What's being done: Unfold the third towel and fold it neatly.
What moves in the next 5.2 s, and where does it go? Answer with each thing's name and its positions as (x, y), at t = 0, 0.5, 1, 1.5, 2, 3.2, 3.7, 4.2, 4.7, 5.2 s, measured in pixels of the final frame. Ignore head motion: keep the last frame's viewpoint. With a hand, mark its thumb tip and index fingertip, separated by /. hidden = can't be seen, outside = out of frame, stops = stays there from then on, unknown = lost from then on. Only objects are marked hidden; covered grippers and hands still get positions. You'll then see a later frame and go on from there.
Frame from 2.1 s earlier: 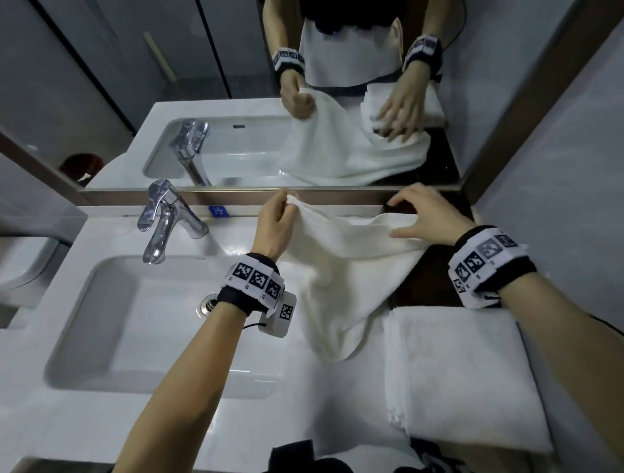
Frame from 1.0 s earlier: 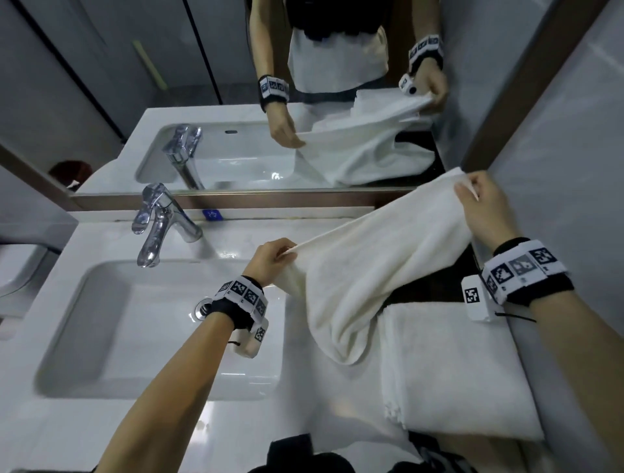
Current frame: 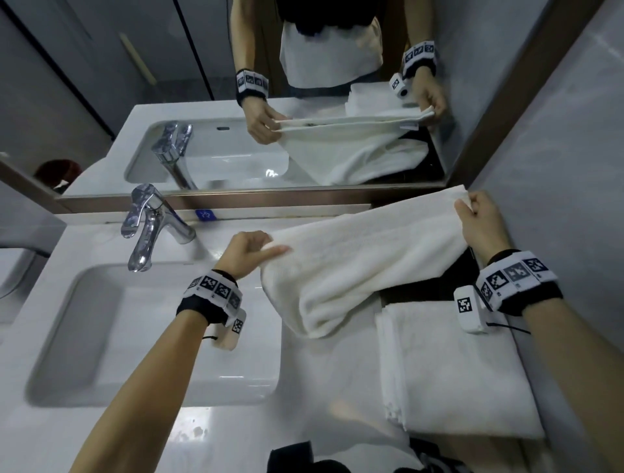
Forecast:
white towel: (363, 254) (378, 256) (371, 258) (368, 261) (363, 191) (368, 272) (385, 266) (381, 268) (375, 263) (367, 270)
left hand: (287, 250)/(268, 256) (290, 279)/(286, 286) (290, 262)/(277, 268) (292, 261)/(289, 256) (227, 159)/(229, 157) (279, 257)/(278, 250) (350, 231)/(345, 240) (348, 237)/(336, 245) (336, 222)/(338, 214) (305, 239)/(292, 246)
right hand: (459, 201)/(460, 203) (466, 200)/(468, 201) (468, 205)/(470, 207) (443, 214)/(442, 225) (497, 133)/(496, 132) (442, 225)/(445, 224) (445, 204)/(441, 201) (441, 208)/(447, 204) (440, 200)/(439, 205) (433, 222)/(446, 240)

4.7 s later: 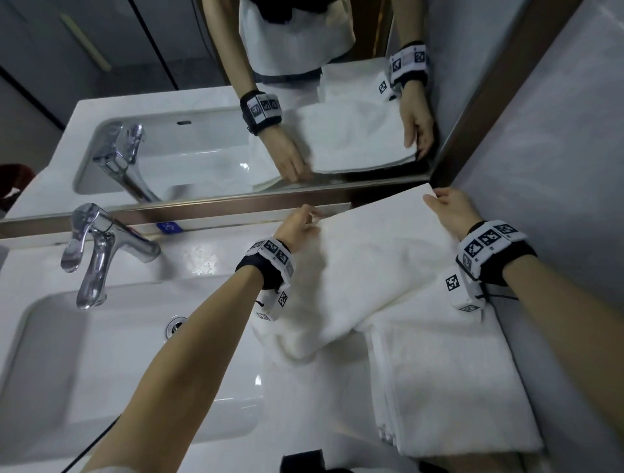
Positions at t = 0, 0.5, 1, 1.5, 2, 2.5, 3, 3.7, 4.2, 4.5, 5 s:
white towel: (359, 268) (351, 277) (343, 262) (352, 267) (350, 268) (349, 274) (351, 281) (359, 315) (355, 316) (354, 302) (368, 329)
left hand: (314, 228)/(316, 217) (282, 247)/(269, 254) (240, 231)/(232, 233) (257, 274)/(263, 287) (256, 275)/(255, 292) (276, 326)/(256, 316) (241, 302)/(243, 302) (273, 352)/(265, 368) (268, 383)/(260, 391) (208, 300)/(211, 310) (248, 403)/(239, 410)
right hand: (425, 196)/(424, 200) (418, 220)/(432, 238) (433, 209)/(434, 210) (426, 239)/(435, 246) (434, 230)/(448, 250) (436, 295)/(441, 292) (456, 262)/(455, 252) (471, 329)/(478, 344) (469, 343)/(468, 339) (500, 267)/(504, 281) (488, 365)/(508, 343)

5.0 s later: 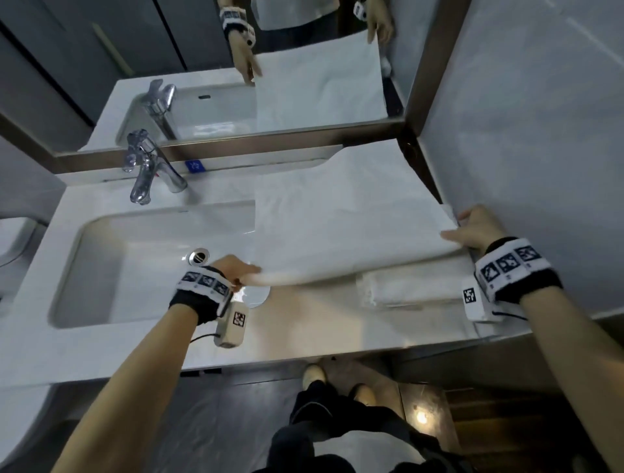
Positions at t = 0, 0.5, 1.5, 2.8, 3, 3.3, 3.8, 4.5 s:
white towel: (349, 215) (347, 210) (349, 219) (330, 170) (326, 175) (328, 182) (332, 184) (327, 146)
left hand: (257, 275)/(250, 281) (332, 250)/(330, 229) (273, 284)/(259, 277) (235, 167)/(235, 178) (245, 163)/(242, 171) (259, 171)/(251, 169) (270, 182)/(267, 179) (242, 180)/(247, 173)
right hand: (441, 238)/(458, 225) (379, 228)/(383, 202) (441, 249)/(458, 233) (405, 118)/(409, 122) (395, 123)/(401, 132) (387, 138)/(400, 141) (380, 143)/(379, 139) (418, 127)/(409, 125)

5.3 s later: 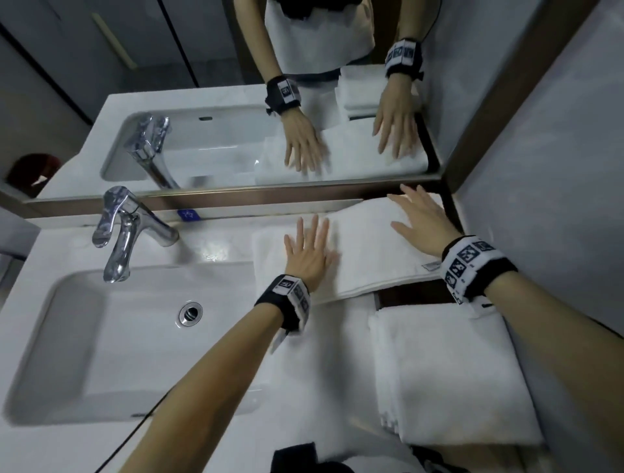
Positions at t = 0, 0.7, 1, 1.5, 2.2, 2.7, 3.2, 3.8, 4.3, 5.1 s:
white towel: (353, 249) (355, 248) (367, 245) (368, 246) (350, 242) (314, 230) (305, 247) (293, 254) (295, 280) (411, 321)
left hand: (334, 250)/(325, 222) (330, 250)/(311, 222) (365, 273)/(355, 225) (361, 270)/(350, 219) (279, 257)/(258, 236) (271, 279)/(267, 276) (284, 240)/(260, 227) (284, 252)/(270, 228) (268, 280)/(261, 292) (365, 316)/(348, 313)
right hand: (393, 222)/(391, 196) (394, 237)/(398, 209) (405, 240)/(418, 205) (420, 237)/(446, 240) (378, 205)/(383, 189) (266, 248)/(281, 227) (328, 235)/(331, 210) (297, 259)/(306, 232) (322, 281)/(345, 267) (460, 315)/(475, 291)

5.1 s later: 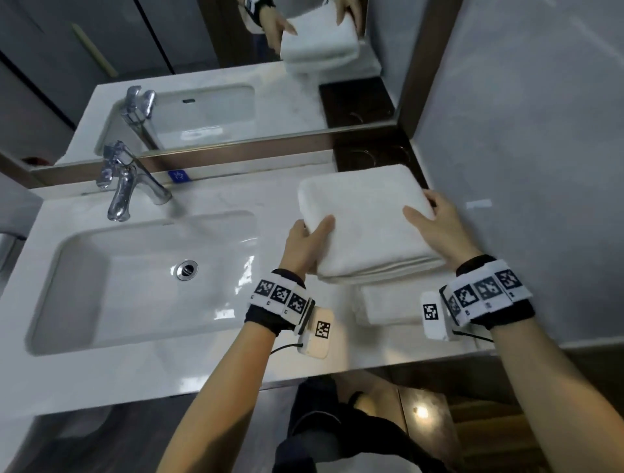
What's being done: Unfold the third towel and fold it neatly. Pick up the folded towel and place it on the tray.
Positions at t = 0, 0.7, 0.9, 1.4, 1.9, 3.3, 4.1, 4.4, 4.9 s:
white towel: (369, 220) (411, 251) (407, 253) (306, 273) (309, 273) (326, 354) (196, 471) outside outside
stack of folded white towels: (405, 295) (405, 295) (405, 312) (312, 327) (317, 328) (339, 412) outside outside outside
left hand: (330, 217)/(319, 225) (386, 258)/(354, 258) (381, 263)/(347, 264) (276, 283)/(247, 276) (305, 270)/(292, 239) (287, 373)/(288, 368) outside outside outside
right hand: (405, 206)/(419, 192) (454, 260)/(473, 238) (449, 262)/(467, 239) (342, 280)/(362, 249) (318, 272)/(323, 237) (369, 362)/(357, 358) (259, 455)/(254, 420) outside outside

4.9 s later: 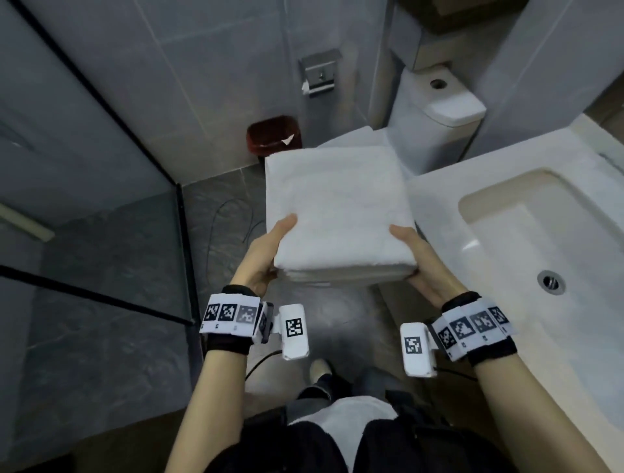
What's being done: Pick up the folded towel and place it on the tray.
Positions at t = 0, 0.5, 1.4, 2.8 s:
white towel: (338, 208) (352, 79) outside outside
stack of folded white towels: (343, 276) (355, 134) outside outside
left hand: (298, 215)/(302, 226) (322, 75)/(320, 103) outside outside
right hand: (387, 226)/(377, 224) (393, 87)/(380, 98) outside outside

